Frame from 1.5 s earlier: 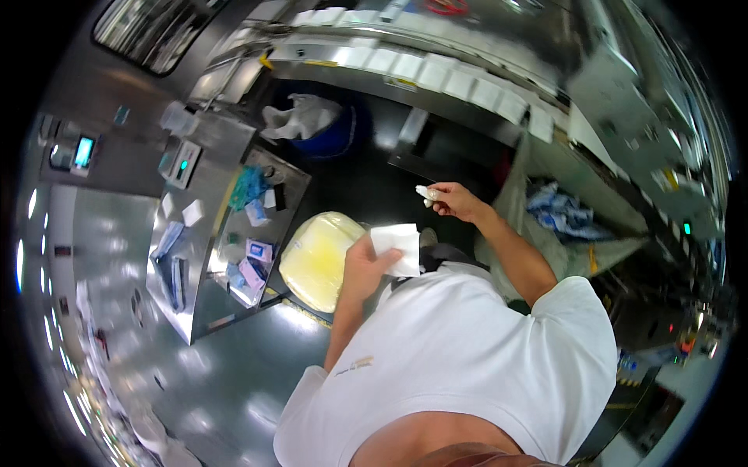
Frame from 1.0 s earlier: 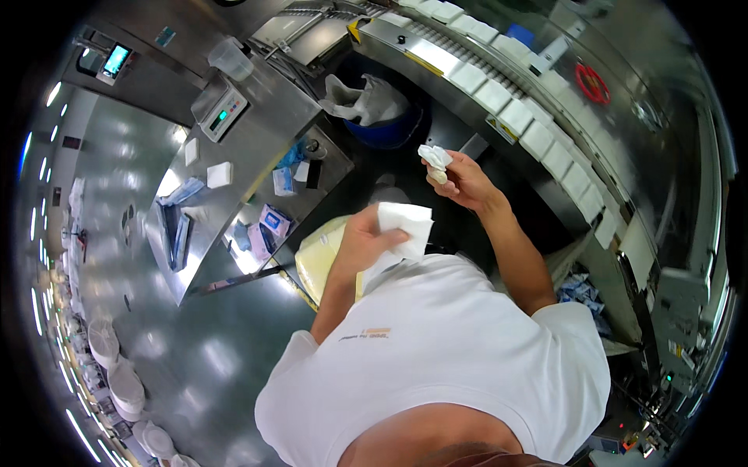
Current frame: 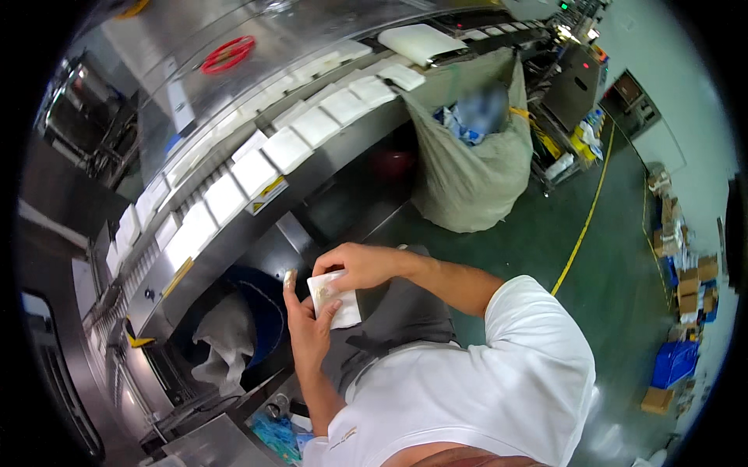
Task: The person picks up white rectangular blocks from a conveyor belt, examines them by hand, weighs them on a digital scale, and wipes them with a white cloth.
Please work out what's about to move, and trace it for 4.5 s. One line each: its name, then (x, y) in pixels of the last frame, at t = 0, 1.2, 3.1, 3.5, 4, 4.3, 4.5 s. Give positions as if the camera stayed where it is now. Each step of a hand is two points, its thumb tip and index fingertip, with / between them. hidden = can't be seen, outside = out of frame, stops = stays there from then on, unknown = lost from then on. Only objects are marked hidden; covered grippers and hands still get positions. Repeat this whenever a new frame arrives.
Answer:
white block of folded wipes: (334, 299) (311, 315) outside outside outside outside (164, 443)
left hand: (336, 299)/(297, 273) (295, 324)/(294, 308) outside outside outside outside (155, 449)/(141, 440)
right hand: (335, 291)/(319, 284) (305, 297)/(310, 285) (340, 311)/(349, 312) (361, 260)/(370, 265) (439, 250)/(441, 264) (466, 280)/(465, 293) (462, 306)/(459, 318)

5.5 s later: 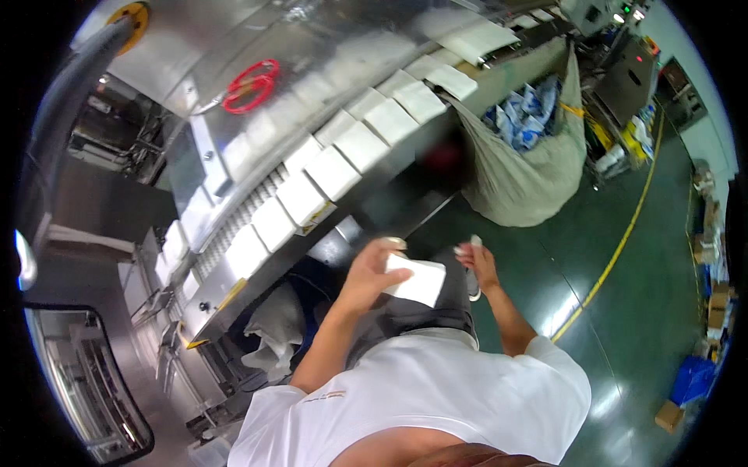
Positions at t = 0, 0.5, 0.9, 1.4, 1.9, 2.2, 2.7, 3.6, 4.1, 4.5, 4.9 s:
white block of folded wipes: (416, 279) (367, 276) (315, 285) (301, 284) (304, 277) (239, 262) (240, 254) (235, 259) stops
white block of folded wipes: hidden hidden hidden hidden hidden hidden hidden outside outside (294, 358) (322, 296)
left hand: (410, 272)/(405, 247) (350, 282)/(335, 269) (290, 300)/(270, 283) (282, 297)/(263, 279) (287, 289)/(267, 272) (227, 272)/(212, 259) (226, 253)/(209, 241) outside outside (294, 360)/(258, 345) (313, 322)/(267, 310)
right hand: (478, 247)/(464, 250) (372, 290)/(368, 272) (315, 294)/(309, 281) (308, 293)/(302, 277) (317, 292)/(315, 275) (343, 310)/(335, 290) (357, 303)/(350, 291) (359, 328)/(351, 323) (337, 383)/(330, 376) (315, 357)/(301, 340) (340, 302)/(332, 286)

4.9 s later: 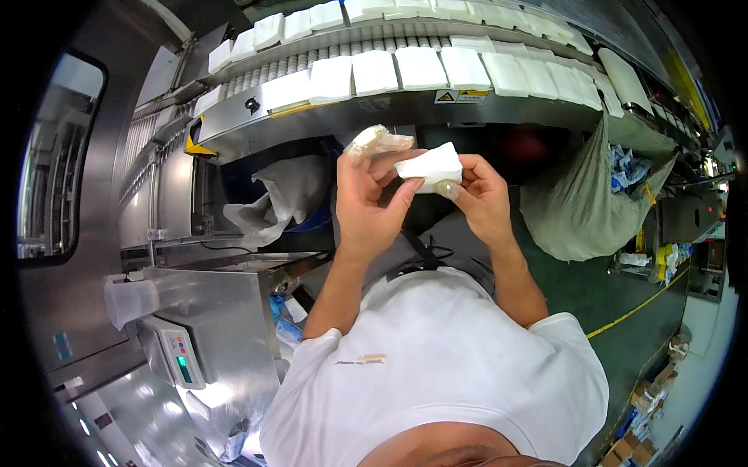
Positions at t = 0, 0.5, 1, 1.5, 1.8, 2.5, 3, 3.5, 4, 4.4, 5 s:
white block of folded wipes: (430, 168) (421, 188) (423, 190) (428, 201) (429, 211) (365, 4) outside outside (328, 5) hidden hidden
left hand: (421, 184)/(380, 135) (410, 194)/(411, 168) (426, 216)/(403, 162) (423, 225)/(408, 171) (415, 224)/(402, 177) (329, 218)/(313, 186) (321, 236)/(310, 212) (337, 234)/(328, 213) (341, 240)/(330, 217) (365, 230)/(353, 215) (395, 241)/(385, 225)
right hand: (444, 187)/(445, 166) (437, 201)/(436, 167) (439, 196)/(441, 174) (445, 212)/(445, 193) (440, 219)/(439, 194) (384, 7)/(388, 3) outside outside (375, 20)/(377, 1) (417, 178)/(420, 165) (401, 177)/(407, 173)

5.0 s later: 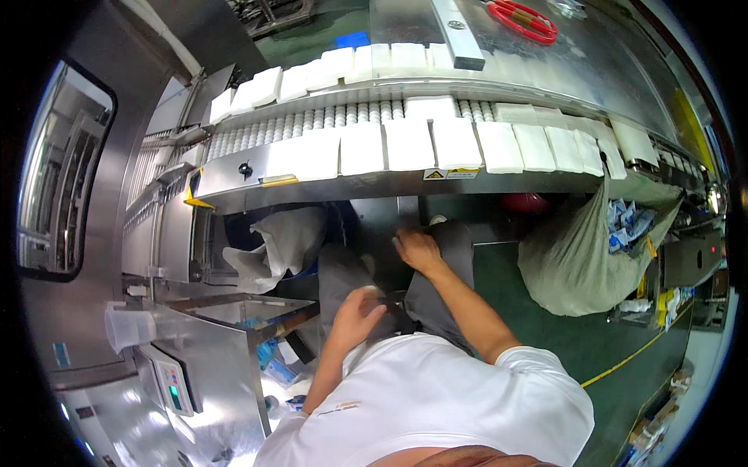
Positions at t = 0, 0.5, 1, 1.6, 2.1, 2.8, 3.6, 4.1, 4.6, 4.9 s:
white block of folded wipes: (318, 154) (318, 154) (318, 154) (318, 154) (318, 154) (286, 205) (293, 227) (285, 224) (276, 245) (290, 230)
left hand: (381, 309)/(373, 292) (354, 322)/(345, 307) (227, 466)/(208, 466) (224, 439)/(204, 431) (262, 311)/(256, 288) (289, 246)/(285, 216) (293, 232)/(296, 217) (288, 235)/(282, 216) (257, 224)/(298, 217) (285, 234)/(285, 205)
right hand: (394, 241)/(400, 237) (383, 245)/(386, 243) (393, 233)/(395, 229) (400, 255)/(399, 248) (349, 238)/(342, 197) (298, 214)/(288, 190) (311, 245)/(310, 199) (312, 238)/(305, 201) (310, 255)/(285, 257) (339, 223)/(324, 185)

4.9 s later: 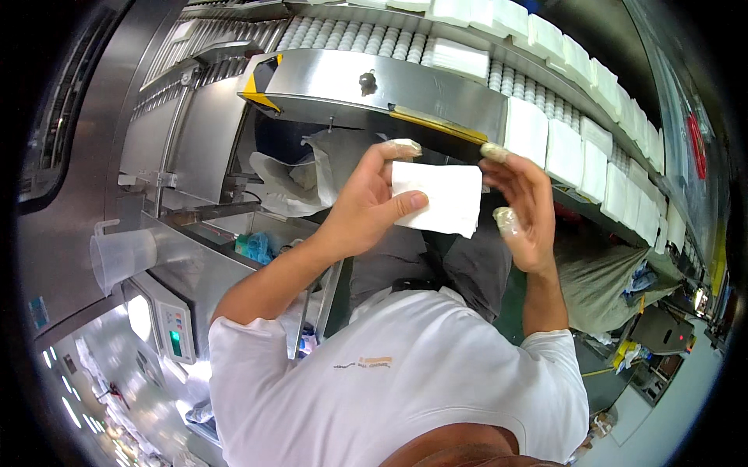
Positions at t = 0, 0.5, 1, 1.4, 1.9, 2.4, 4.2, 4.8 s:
left hand: (425, 197)/(418, 153) (423, 205)/(419, 165) (409, 207)/(401, 166) (408, 210)/(401, 166) (418, 215)/(409, 170) (424, 224)/(416, 175) (409, 219)/(397, 168) (425, 229)/(409, 172)
right hand: (497, 212)/(498, 163) (461, 215)/(462, 188) (444, 220)/(447, 189) (439, 223)/(444, 190) (448, 223)/(451, 189) (470, 214)/(476, 174) (446, 225)/(448, 201) (459, 226)/(456, 201)

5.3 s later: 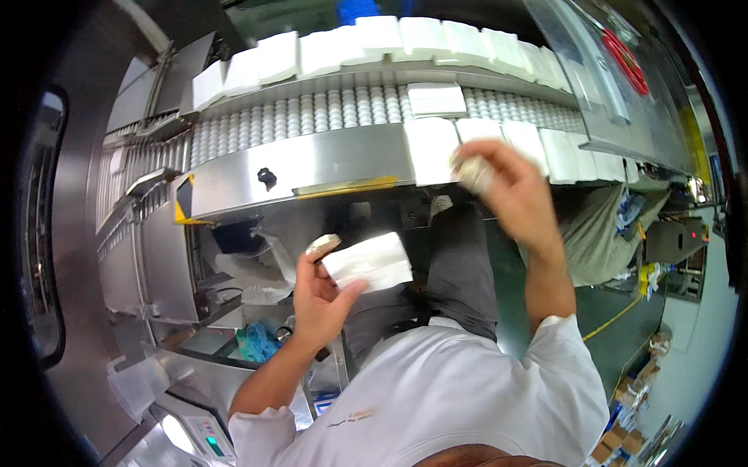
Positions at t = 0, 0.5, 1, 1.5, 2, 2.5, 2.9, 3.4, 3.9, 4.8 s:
white block of folded wipes: (368, 263) (371, 262) (465, 141) hidden hidden hidden hidden hidden hidden hidden
white block of folded wipes: (431, 151) (431, 151) (431, 151) (431, 151) (434, 133) hidden hidden hidden hidden hidden
white block of folded wipes: (479, 132) (479, 132) (479, 132) (479, 132) (479, 132) (479, 132) (479, 132) (479, 132) (479, 132) (498, 83)
left hand: (365, 286)/(335, 242) (361, 283)/(328, 238) (379, 288)/(353, 238) (371, 282)/(351, 240) (369, 281)/(351, 241) (380, 286)/(363, 245) (377, 284)/(366, 247) (367, 282)/(360, 253) (373, 281)/(368, 253) (370, 284)/(367, 257)
right hand: (469, 176)/(461, 158) (407, 282)/(398, 235) (490, 143)/(479, 127) (506, 126)/(510, 91) (447, 157)/(441, 127) (533, 120)/(539, 87) (499, 186)/(487, 147) (559, 101)/(564, 93) (530, 179)/(530, 150) (520, 89)/(520, 85)

